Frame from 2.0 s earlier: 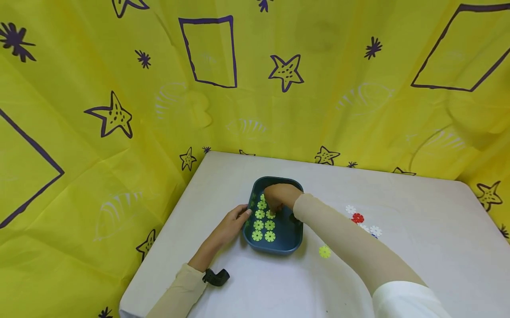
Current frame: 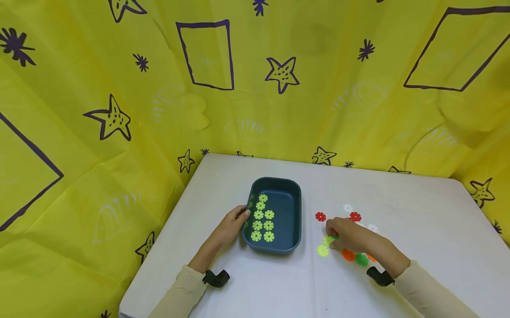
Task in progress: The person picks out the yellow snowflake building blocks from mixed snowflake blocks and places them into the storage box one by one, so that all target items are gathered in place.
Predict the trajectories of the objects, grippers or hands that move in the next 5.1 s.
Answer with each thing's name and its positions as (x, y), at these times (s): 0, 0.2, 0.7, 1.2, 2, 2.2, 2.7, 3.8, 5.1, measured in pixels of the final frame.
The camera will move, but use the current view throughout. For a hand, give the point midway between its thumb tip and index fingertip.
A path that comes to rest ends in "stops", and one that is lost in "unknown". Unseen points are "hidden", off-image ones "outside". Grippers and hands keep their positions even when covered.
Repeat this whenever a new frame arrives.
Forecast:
yellow snowflake block: (328, 241) (329, 247) (329, 249) (330, 252) (328, 231) (323, 216) (300, 198) (272, 203) (271, 207)
right hand: (334, 245) (334, 246) (335, 247) (337, 252) (334, 233) (331, 219) (308, 199) (278, 204) (279, 206)

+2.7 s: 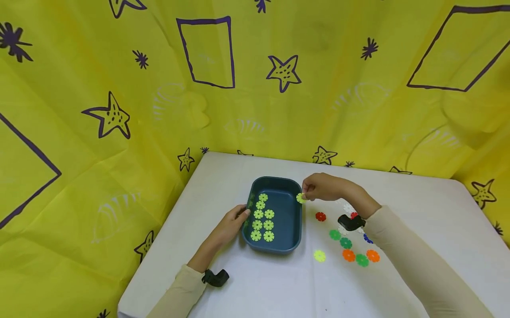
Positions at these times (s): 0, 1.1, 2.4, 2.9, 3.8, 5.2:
yellow snowflake block: (300, 198) (272, 203) stops
right hand: (308, 199) (279, 203) (279, 206) (277, 205) (329, 223) (325, 259)

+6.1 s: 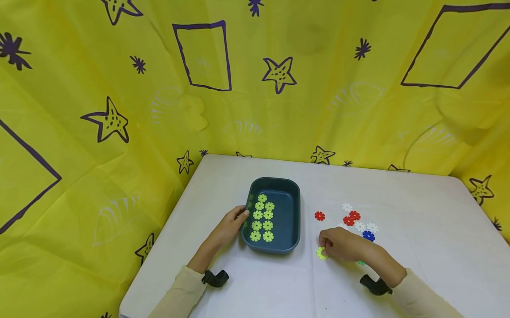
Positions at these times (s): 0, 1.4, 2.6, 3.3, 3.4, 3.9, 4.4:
yellow snowflake block: (321, 253) (304, 195) (269, 196) stops
right hand: (326, 253) (311, 197) (273, 191) (273, 194) stops

